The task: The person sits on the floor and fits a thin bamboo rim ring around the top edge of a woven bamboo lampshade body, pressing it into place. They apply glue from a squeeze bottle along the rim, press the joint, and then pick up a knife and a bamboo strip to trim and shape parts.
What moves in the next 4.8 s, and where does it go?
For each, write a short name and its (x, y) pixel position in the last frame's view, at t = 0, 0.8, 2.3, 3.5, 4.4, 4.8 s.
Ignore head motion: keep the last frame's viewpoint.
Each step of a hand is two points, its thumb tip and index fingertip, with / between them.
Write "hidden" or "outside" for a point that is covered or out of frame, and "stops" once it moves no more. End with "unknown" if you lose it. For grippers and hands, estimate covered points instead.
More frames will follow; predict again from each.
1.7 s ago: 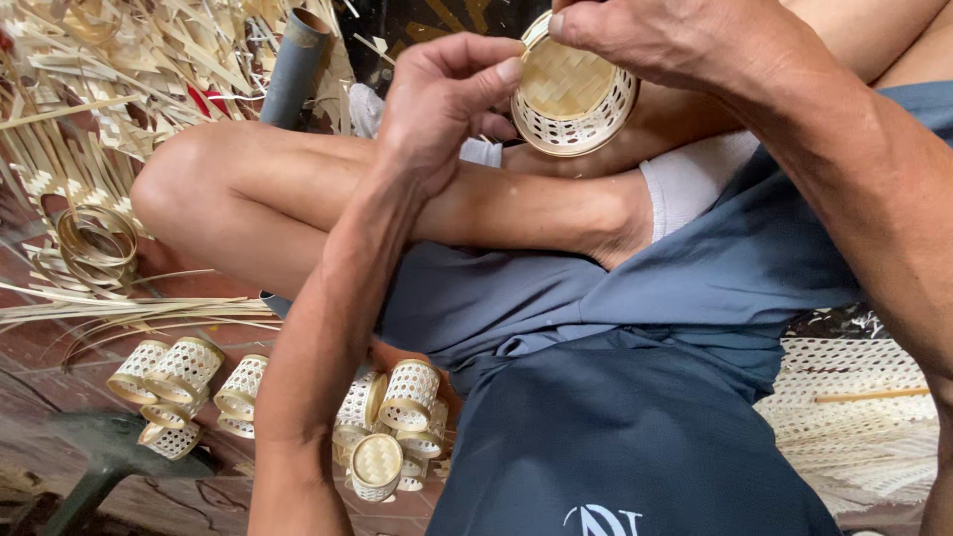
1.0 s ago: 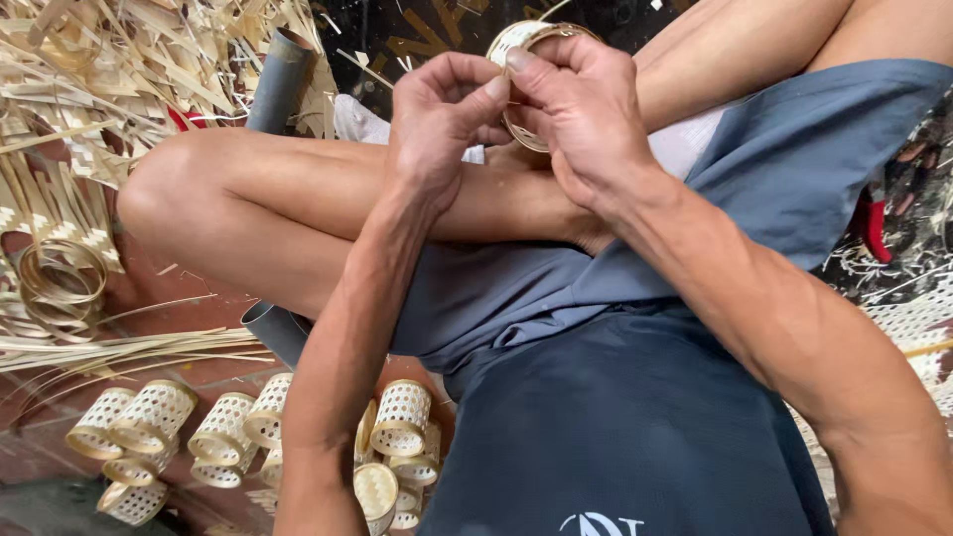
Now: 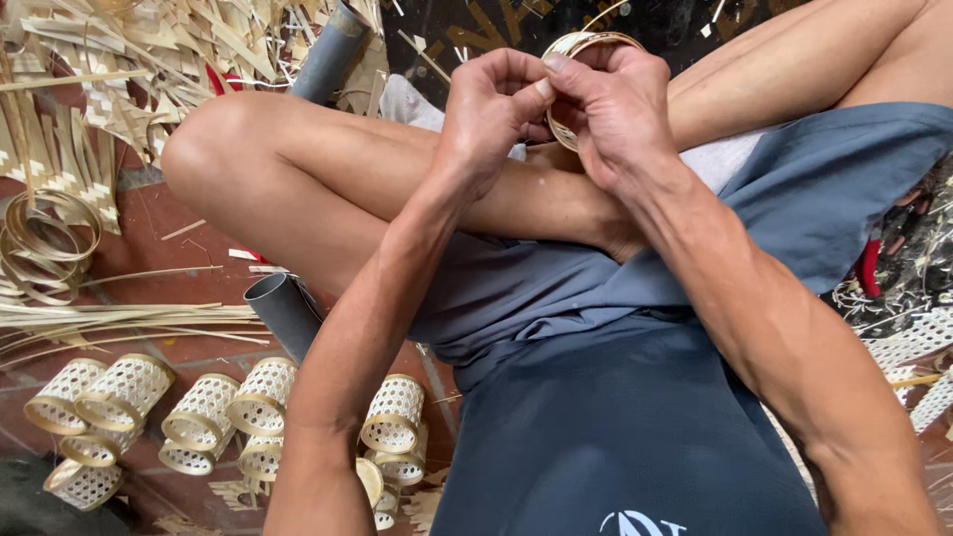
woven bamboo lampshade with rim: (584, 83) (601, 88) (555, 103) (571, 102) (569, 104) (574, 80)
left hand: (553, 74)/(552, 78) (554, 86)/(550, 81) (539, 63)/(528, 60) (556, 58)/(547, 64) (551, 63)/(558, 45) (541, 46)/(548, 32)
right hand: (563, 55)/(566, 57) (592, 38)/(587, 37) (582, 49)/(589, 51) (572, 56)/(569, 59) (606, 65)/(604, 44) (630, 67)/(615, 50)

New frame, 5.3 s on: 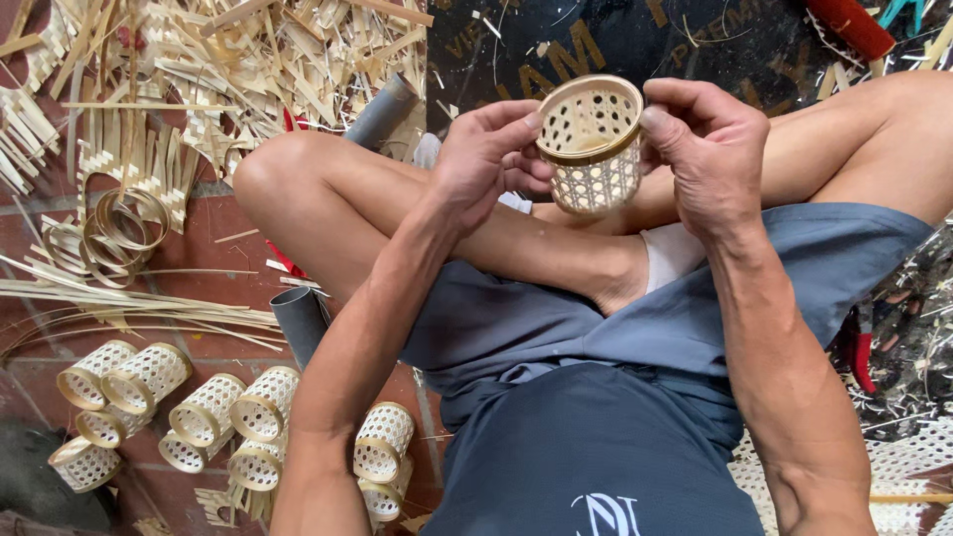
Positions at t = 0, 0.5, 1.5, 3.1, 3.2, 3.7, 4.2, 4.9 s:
woven bamboo lampshade with rim: (591, 144) (596, 108) (598, 119) (705, 76) (695, 61) outside (660, 272) (647, 368)
glue squeeze bottle with red cap: hidden hidden hidden hidden hidden hidden outside (850, 324)
left hand: (534, 118)/(547, 113) (563, 138)/(547, 87) (538, 129)/(537, 106) (711, 125)/(668, 44) (678, 95)/(666, 34) (564, 40)/outside (608, 352)/(608, 188) (589, 424)/(615, 278)
right hand: (647, 115)/(645, 92) (628, 132)/(644, 78) (678, 96)/(667, 83) outside (947, 71)/outside (912, 47)/outside (935, 261)/outside (829, 365)/(855, 261)

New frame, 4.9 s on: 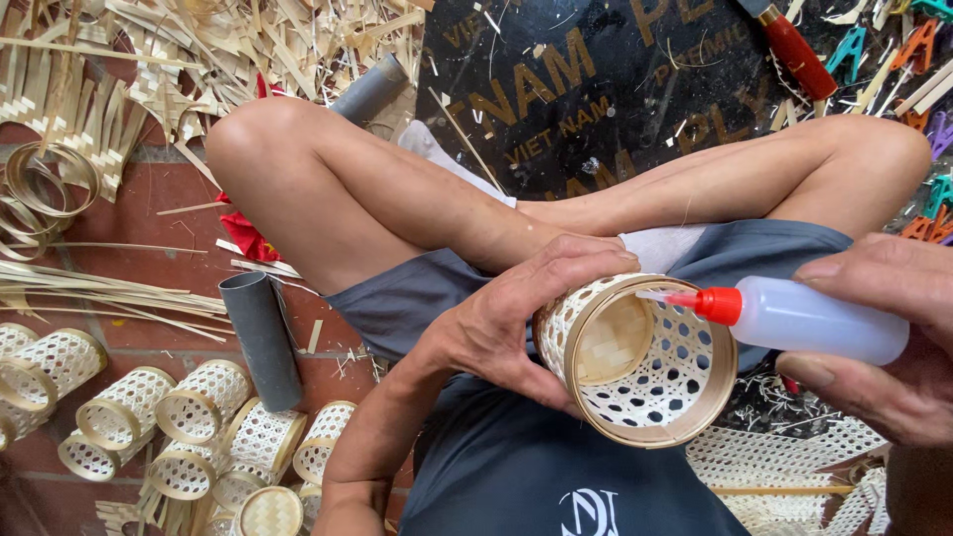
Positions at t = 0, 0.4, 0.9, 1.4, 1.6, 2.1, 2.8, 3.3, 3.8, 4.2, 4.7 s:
woven bamboo lampshade with rim: (636, 356) (646, 375) (644, 357) (649, 357) (646, 357) (644, 344) (616, 297) (620, 307) (604, 276) (605, 278) (613, 271)
glue squeeze bottle with red cap: (804, 319) (831, 337) (810, 335) (802, 335) (803, 338) (799, 347) (863, 334) (856, 346) (860, 384) (834, 375) (852, 388)
left hand: (581, 408)/(619, 269) (582, 424)/(632, 290) (586, 412)/(632, 270) (589, 414)/(640, 271) (595, 412)/(641, 272) (595, 397)/(628, 259) (604, 343)/(567, 217) (602, 353)/(574, 230) (612, 315)/(543, 206) (612, 315)/(541, 211) (621, 319)/(552, 205)
right hand: (784, 355)/(811, 265) (816, 383)/(830, 292) (801, 377)/(817, 282) (791, 387)/(801, 287) (797, 392)/(799, 292) (794, 396)/(810, 309) (843, 373)/(878, 299) (831, 368)/(859, 304) (834, 410)/(881, 335) (806, 407)/(846, 332) (809, 417)/(840, 344)

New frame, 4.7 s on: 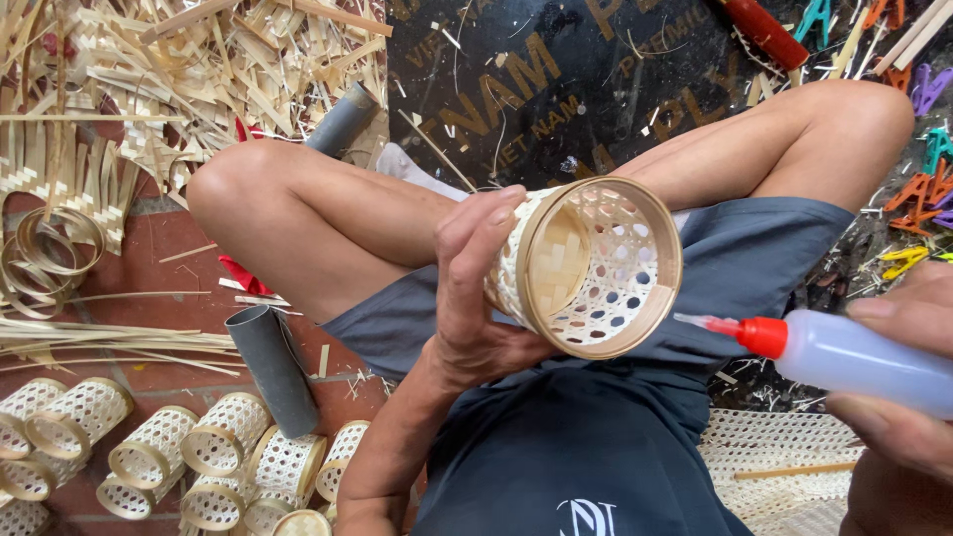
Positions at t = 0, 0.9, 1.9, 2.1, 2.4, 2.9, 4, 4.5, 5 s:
woven bamboo lampshade with rim: (585, 268) (610, 266) (542, 158) (536, 150) (561, 160) (525, 165) (567, 198) (532, 204) (570, 287)
glue squeeze bottle with red cap: (852, 359) (784, 369) (758, 235) (702, 230) (640, 242) (692, 220) (656, 211) (790, 220) (629, 288)
left hand: (601, 314)/(505, 214) (610, 332)/(545, 209) (467, 187)/(543, 159) (450, 175)/(568, 159) (470, 188)/(590, 168) (465, 208)/(553, 163) (487, 215)/(595, 190) (547, 244)/(448, 156) (562, 315)/(507, 220)
right hand: (813, 393)/(833, 315) (774, 404)/(767, 325) (756, 265)/(782, 205) (698, 260)/(737, 198) (632, 265)/(664, 205) (672, 239)/(713, 189) (624, 228)/(695, 181) (788, 252)/(787, 207) (638, 292)/(625, 233)

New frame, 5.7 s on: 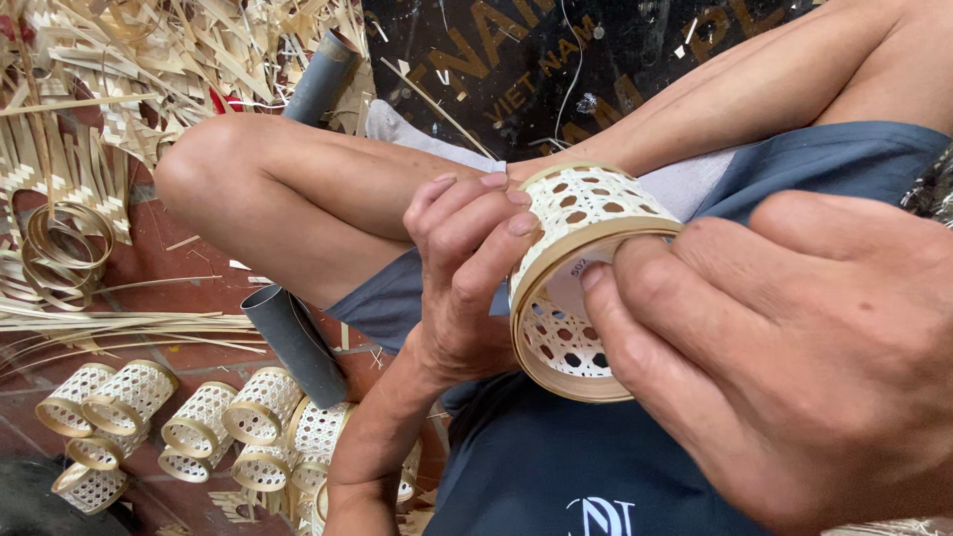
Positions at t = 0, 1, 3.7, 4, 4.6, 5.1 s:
woven bamboo lampshade with rim: (593, 275) (608, 272) outside outside outside outside
glue squeeze bottle with red cap: (578, 283) (637, 207) hidden outside hidden hidden
left hand: (587, 291)/(526, 224) (621, 336)/(566, 185) outside/(511, 5) outside (539, 29)/outside (571, 50)/outside
right hand: (646, 346)/(603, 267) (641, 262)/(652, 224) unknown

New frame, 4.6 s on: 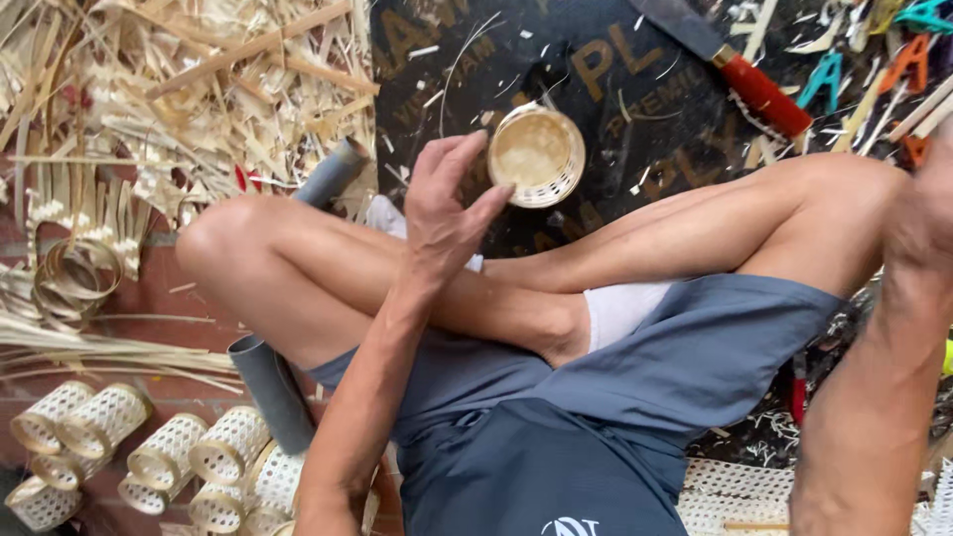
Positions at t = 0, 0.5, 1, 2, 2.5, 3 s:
knife with red handle: (722, 57) outside (583, 142) (540, 155) (555, 159) (568, 147)
left hand: (506, 186)/(480, 131) (532, 201)/(493, 119) (537, 196)/(498, 118) stops
right hand: (864, 151)/(904, 130) (713, 16)/outside (605, 146)/(610, 139) (527, 142)/(531, 131) (549, 146)/(557, 148) (577, 139)/(582, 140)

